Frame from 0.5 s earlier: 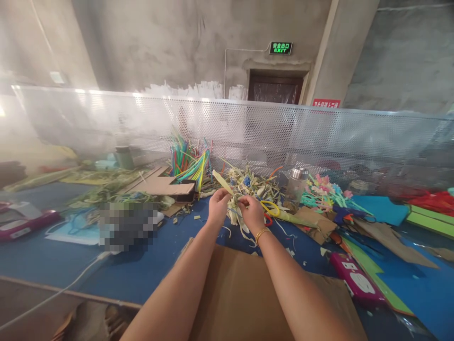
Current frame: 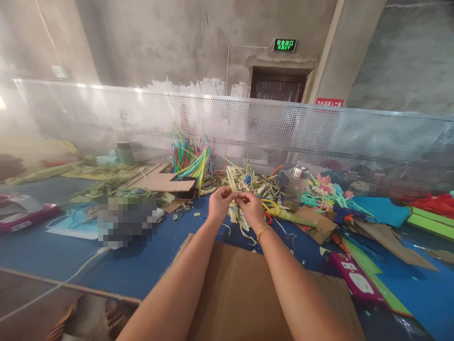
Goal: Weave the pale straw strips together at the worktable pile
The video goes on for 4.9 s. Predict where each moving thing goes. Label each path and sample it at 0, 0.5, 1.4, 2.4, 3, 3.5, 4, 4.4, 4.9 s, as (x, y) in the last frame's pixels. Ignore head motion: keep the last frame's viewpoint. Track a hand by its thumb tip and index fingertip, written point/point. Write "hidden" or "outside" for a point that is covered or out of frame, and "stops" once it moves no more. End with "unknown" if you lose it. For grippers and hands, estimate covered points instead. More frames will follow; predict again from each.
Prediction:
right hand: (237, 198)/(237, 198) (239, 197)/(240, 201) (255, 189)/(253, 190) (252, 193)/(251, 191) (242, 196)/(245, 195) (245, 193)/(245, 196) (241, 194)/(242, 195) stops

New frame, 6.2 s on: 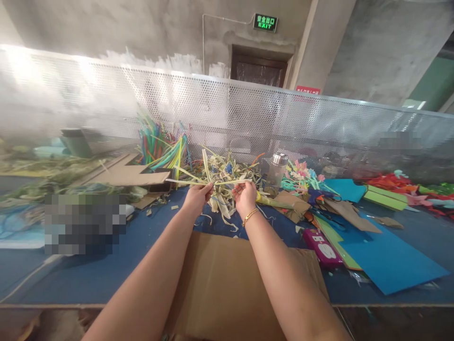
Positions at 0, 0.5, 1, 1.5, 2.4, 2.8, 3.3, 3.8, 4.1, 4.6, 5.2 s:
pale woven straw strips: (212, 184) (216, 186) (221, 184) (220, 184) (217, 183) (221, 183) (220, 185) (220, 185) (220, 186) (215, 185) (214, 185)
right hand: (245, 182)/(244, 182) (224, 184)/(225, 181) (224, 182)/(227, 184) (224, 183)/(225, 184) (219, 184)/(223, 183) (225, 181)/(231, 181) (233, 179)/(235, 182) (246, 176)/(241, 178) (248, 176)/(243, 180) (248, 175)/(245, 178) (248, 178)/(246, 183)

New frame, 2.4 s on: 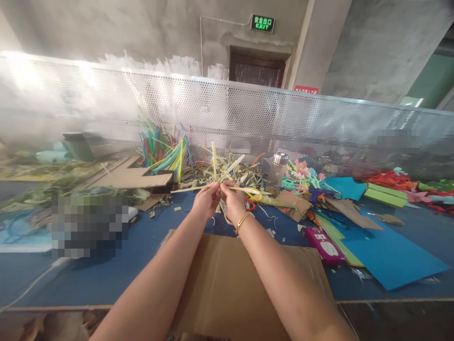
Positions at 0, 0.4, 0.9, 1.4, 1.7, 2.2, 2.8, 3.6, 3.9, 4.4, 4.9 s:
pale woven straw strips: (219, 184) (223, 184) (222, 186) (222, 186) (222, 187) (217, 186) (216, 186) (214, 186) (213, 186) (207, 183) (202, 180)
left hand: (220, 183)/(217, 185) (225, 185)/(223, 186) (225, 186)/(222, 189) (225, 187)/(222, 190) (225, 187)/(223, 190) (221, 186)/(219, 189) (219, 186)/(218, 189) (218, 185)/(215, 188) (216, 184)/(213, 187) (210, 181)/(206, 186) (204, 179)/(202, 184)
right hand: (221, 185)/(225, 184) (226, 182)/(233, 182) (234, 179)/(236, 183) (247, 176)/(243, 179) (249, 176)/(244, 180) (249, 176)/(246, 179) (249, 178)/(247, 183) (250, 178)/(248, 182) (247, 181)/(245, 184) (246, 179)/(244, 184) (241, 182)/(239, 184)

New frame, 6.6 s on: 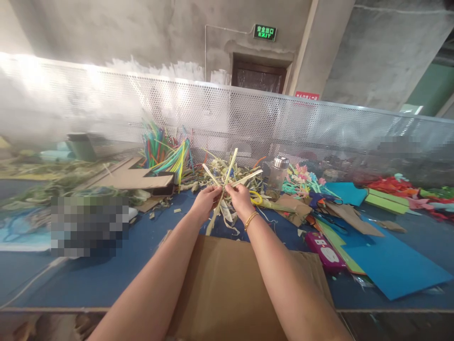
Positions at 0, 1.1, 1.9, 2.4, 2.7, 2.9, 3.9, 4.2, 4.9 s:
pale woven straw strips: (224, 187) (224, 189) (220, 188) (222, 187) (225, 187) (226, 186) (213, 183) (213, 183) (216, 185)
left hand: (225, 188)/(221, 192) (227, 188)/(222, 194) (224, 188)/(219, 189) (226, 190)/(224, 188) (229, 191)/(227, 189) (229, 192)/(227, 187) (213, 182)/(211, 184) (214, 183)/(211, 182) (218, 183)/(214, 182)
right hand: (226, 185)/(226, 187) (226, 185)/(229, 187) (255, 174)/(253, 182) (225, 186)/(227, 190) (226, 186)/(227, 186) (227, 184)/(229, 186) (218, 193)/(219, 199) (220, 189)/(219, 193) (217, 191)/(219, 194)

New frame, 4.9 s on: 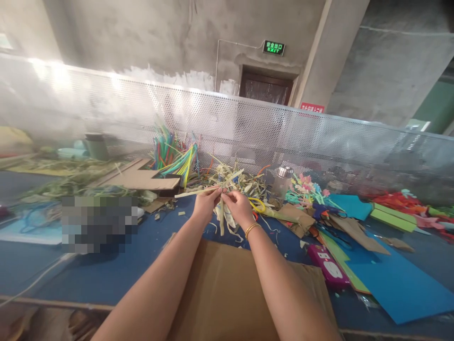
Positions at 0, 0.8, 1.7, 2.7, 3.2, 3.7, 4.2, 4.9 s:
left hand: (224, 189)/(220, 187) (219, 187)/(217, 191) (220, 188)/(218, 192) (222, 189)/(220, 193) (223, 191)/(222, 191) (223, 190)/(221, 191) (226, 191)/(226, 191) (230, 193)/(229, 189)
right hand: (222, 196)/(224, 199) (225, 195)/(223, 197) (223, 197)/(221, 204) (226, 195)/(221, 193) (230, 193)/(227, 194) (229, 195)/(226, 197) (227, 194)/(225, 194) (232, 190)/(229, 190)

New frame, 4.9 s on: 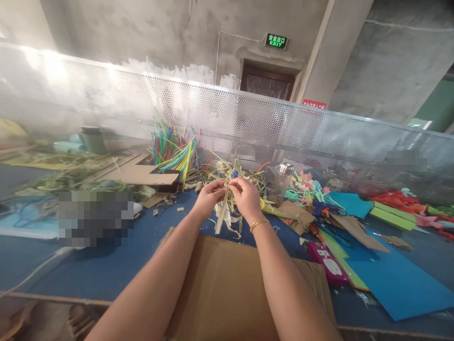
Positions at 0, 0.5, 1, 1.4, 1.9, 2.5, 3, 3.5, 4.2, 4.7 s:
pale woven straw strips: (226, 190) (230, 191) (226, 191) (224, 193) (231, 182) (232, 186) (225, 188) (221, 193) (229, 188) (228, 183)
left hand: (229, 189)/(229, 185) (231, 189)/(225, 184) (226, 186)/(222, 187) (224, 187)/(220, 187) (229, 188)/(229, 185) (230, 190)/(228, 189) (224, 184)/(219, 183) (228, 187)/(223, 186) (228, 192)/(229, 183) (228, 187)/(225, 183)
right hand: (232, 186)/(228, 186) (234, 187)/(230, 186) (233, 190)/(226, 188) (227, 194)/(222, 192) (230, 186)/(233, 188) (229, 192)/(230, 190) (228, 192)/(224, 189) (225, 191)/(224, 195) (230, 188)/(232, 187) (229, 185)/(232, 184)

